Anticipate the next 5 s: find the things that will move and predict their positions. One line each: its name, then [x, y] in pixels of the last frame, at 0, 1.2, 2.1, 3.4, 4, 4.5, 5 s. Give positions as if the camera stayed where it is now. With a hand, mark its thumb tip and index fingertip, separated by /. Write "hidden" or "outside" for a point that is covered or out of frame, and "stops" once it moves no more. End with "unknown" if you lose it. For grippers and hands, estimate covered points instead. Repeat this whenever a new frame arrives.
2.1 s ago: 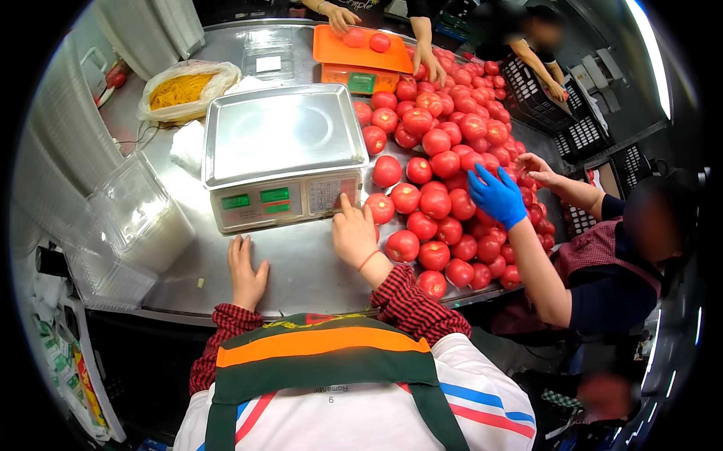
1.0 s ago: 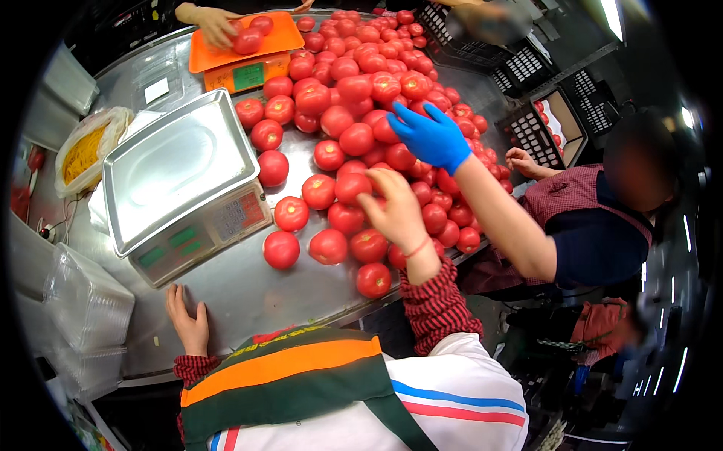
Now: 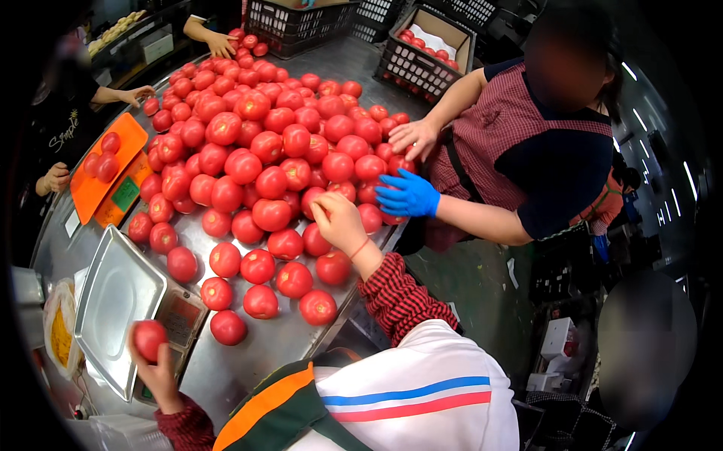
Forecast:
red tomato: [149, 339] [272, 295] [122, 325] stops
red tomato: hidden hidden [265, 355] [124, 354] [118, 364] stops
red tomato: hidden hidden [315, 309] [168, 281] [144, 288] stops
red tomato: [228, 327] [228, 327] [228, 327] [228, 327] [232, 321] [235, 292] [232, 294]
clear plastic clamshell box: hidden hidden hidden hidden outside outside [150, 356]
left hand: [160, 344]/[133, 324] [267, 277]/[277, 268] [249, 351]/[260, 329] [115, 350]/[105, 340] outside outside [204, 416]/[197, 409]
right hand: [316, 206]/[315, 202] [296, 285]/[290, 264] [298, 284]/[294, 281] [178, 294]/[151, 265] [245, 325]/[222, 312] [242, 299]/[225, 285] [210, 389]/[181, 357]

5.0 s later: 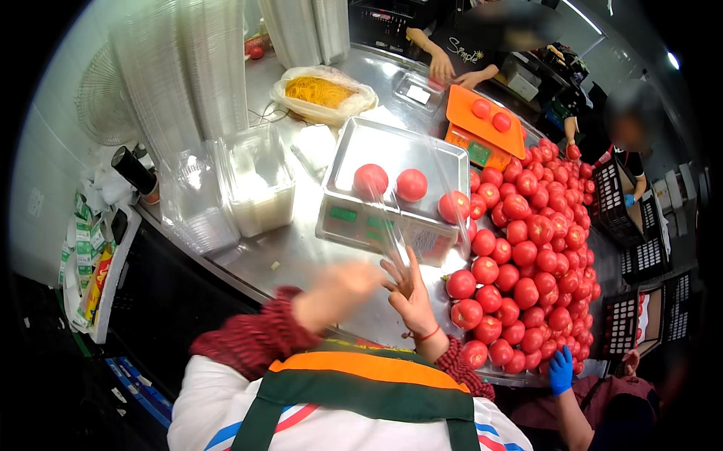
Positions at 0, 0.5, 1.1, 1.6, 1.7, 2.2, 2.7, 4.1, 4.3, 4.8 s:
red tomato: [411, 185] [411, 185] [411, 185] [411, 185] [411, 185] [411, 185] [411, 185] [378, 315] [384, 313] [384, 313]
red tomato: [371, 182] [371, 182] [371, 182] [371, 182] [371, 182] [371, 182] [374, 175] [375, 290] [372, 285] [372, 285]
red tomato: [454, 206] [454, 206] [454, 206] [454, 206] [454, 206] [454, 206] [448, 201] [391, 300] stops
clear plastic clamshell box: [412, 225] [402, 298] [397, 302] [393, 297] [388, 300] [384, 295] [386, 299] [386, 299] [385, 297] [361, 296]
stack of white pads: [314, 147] [313, 145] [318, 151] [290, 246] [284, 248] stops
white pad: hidden hidden hidden hidden hidden [387, 284] [384, 303] hidden hidden hidden
left hand: [365, 287]/[374, 280] [330, 151]/[293, 163] [316, 177]/[302, 161] [271, 250]/[267, 230] [282, 261]/[281, 252] [356, 283]/[356, 278] [376, 184]/[371, 151] [380, 286]/[395, 273] [355, 281]/[361, 260] [309, 300]/[310, 286]
right hand: [394, 289]/[405, 253] [436, 298]/[434, 292] [437, 291]/[436, 286] [431, 275]/[428, 272] [428, 274]/[425, 269] [415, 267]/[421, 259] [436, 205]/[458, 182] [378, 323]/[379, 305] [430, 263]/[429, 250] [326, 90]/[331, 93]

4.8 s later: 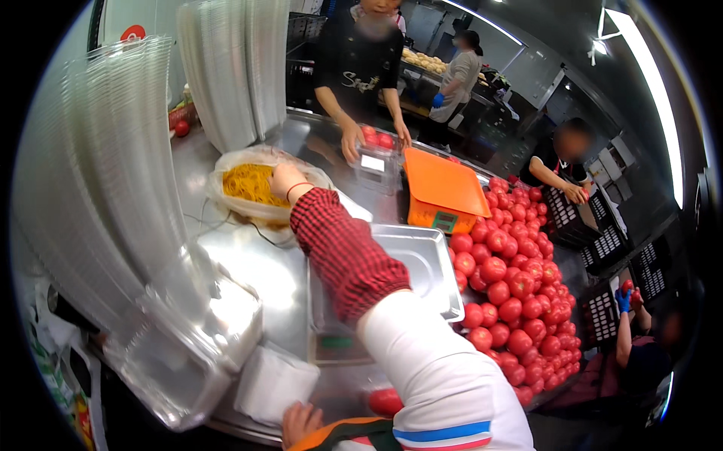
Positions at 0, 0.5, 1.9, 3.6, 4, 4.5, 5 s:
red tomato: [405, 416] [405, 416] [405, 416] [410, 429] [442, 450] outside hidden
red tomato: [387, 399] [387, 399] [387, 399] [416, 401] outside outside hidden
red tomato: [385, 401] [385, 401] [385, 401] [421, 386] [454, 408] outside hidden
clear plastic clamshell box: [367, 395] [367, 395] [379, 396] [393, 395] [424, 417] outside hidden
bunch of yellow rubber bands: hidden [267, 178] [452, 400] stops
yellow rubber band: hidden hidden hidden [445, 365] [496, 450] outside hidden
left hand: [319, 421]/[316, 410] [324, 429]/[320, 416] [360, 408]/[350, 387] [404, 403]/[419, 387] [438, 418]/[440, 404] outside outside
right hand: [270, 179]/[275, 181] [276, 173]/[274, 161] [443, 411]/[437, 412] [465, 359]/[445, 349] outside/[493, 446] outside unknown

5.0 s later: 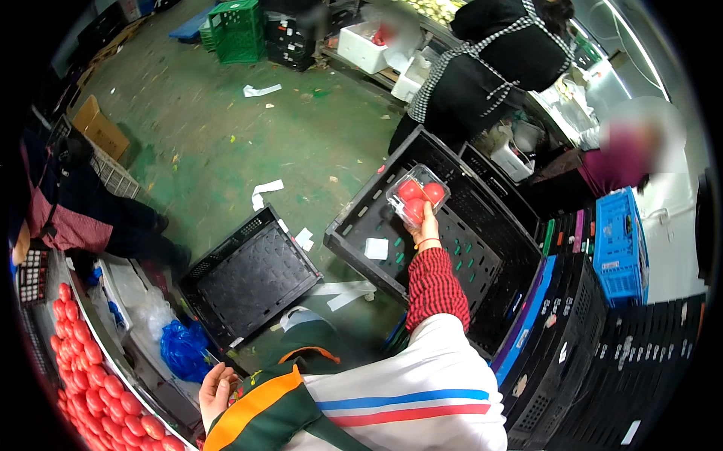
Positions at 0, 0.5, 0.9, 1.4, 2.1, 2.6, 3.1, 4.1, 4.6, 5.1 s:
red tomato: hidden hidden hidden hidden hidden [93, 391] outside outside stops
red tomato: hidden hidden hidden hidden hidden hidden hidden [113, 416] outside outside
left hand: [223, 378]/[222, 364] outside unknown
right hand: [426, 203]/[421, 199] [424, 193]/[432, 199] [288, 190]/[294, 182] [141, 427]/[123, 425] [147, 448]/[135, 448] [98, 393]/[85, 383] [140, 450]/[134, 446] [123, 430]/[107, 420] outside outside

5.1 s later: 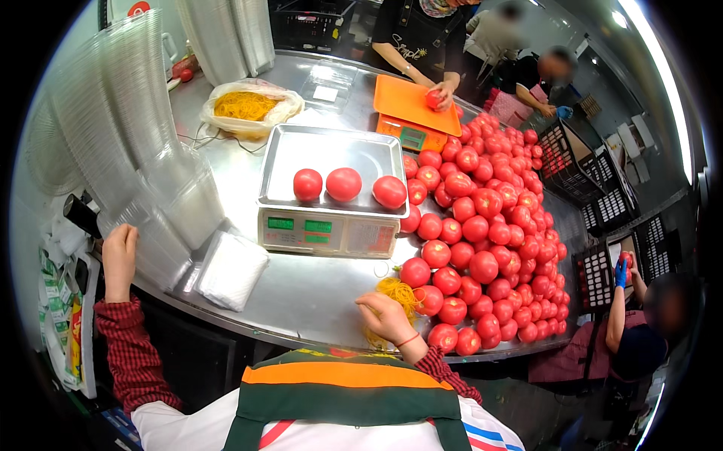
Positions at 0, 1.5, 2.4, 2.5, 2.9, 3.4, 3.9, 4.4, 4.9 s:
red tomato: [343, 184] [343, 184] [320, 306] [322, 311] [318, 307] [315, 303] [311, 300] [302, 294] [282, 294]
red tomato: [307, 185] [307, 185] [307, 185] [307, 185] [314, 166] [330, 317] [329, 324] [316, 323] hidden
red tomato: [389, 192] [389, 192] [372, 300] [355, 305] [353, 304] [353, 304] [353, 304] [340, 304] [295, 261]
clear plastic clamshell box: [147, 239] [352, 290] [352, 290] [352, 290] [336, 285] [351, 304] [351, 310] [334, 315] [319, 291]
white pad: hidden [350, 297] [348, 315] [348, 315] hidden hidden hidden hidden [325, 306]
left hand: [128, 226]/[127, 233] [331, 284]/[342, 264] [323, 307]/[328, 277] [328, 319]/[340, 292] [328, 317]/[349, 306] [324, 307]/[332, 289] [282, 251]/[288, 241] [282, 317]/[277, 302] [258, 285]/[286, 269]
right hand: [361, 308]/[359, 303] [389, 226]/[403, 207] [374, 301]/[378, 277] [356, 314]/[359, 285] [301, 181]/[327, 154] [325, 329]/[319, 300] [354, 322]/[360, 313] [344, 340]/[345, 328] [379, 313]/[381, 310]

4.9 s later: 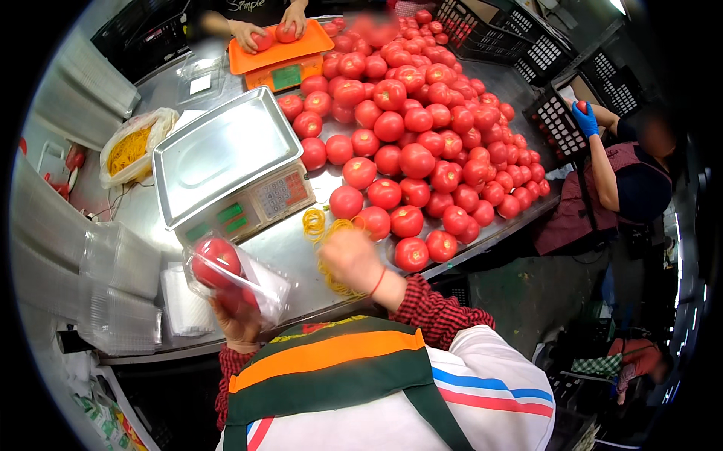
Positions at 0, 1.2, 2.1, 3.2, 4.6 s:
red tomato: [232, 295] hidden outside hidden hidden
red tomato: hidden [359, 323] outside hidden hidden
red tomato: [216, 263] [398, 287] outside hidden hidden
clear plastic clamshell box: [237, 282] [412, 314] outside hidden hidden
white pad: [265, 288] [391, 337] hidden hidden hidden
yellow rubber band: hidden [416, 259] outside hidden hidden
red tomato: hidden hidden hidden [469, 224] [254, 171]
left hand: [207, 300]/[226, 269] [346, 269]/[366, 269] [490, 387]/[486, 379] [341, 299]/[346, 289] [255, 179]/[249, 157]
right hand: [328, 263]/[328, 260] [414, 199]/[379, 183] outside [460, 224]/[461, 221] [492, 187]/[497, 182]

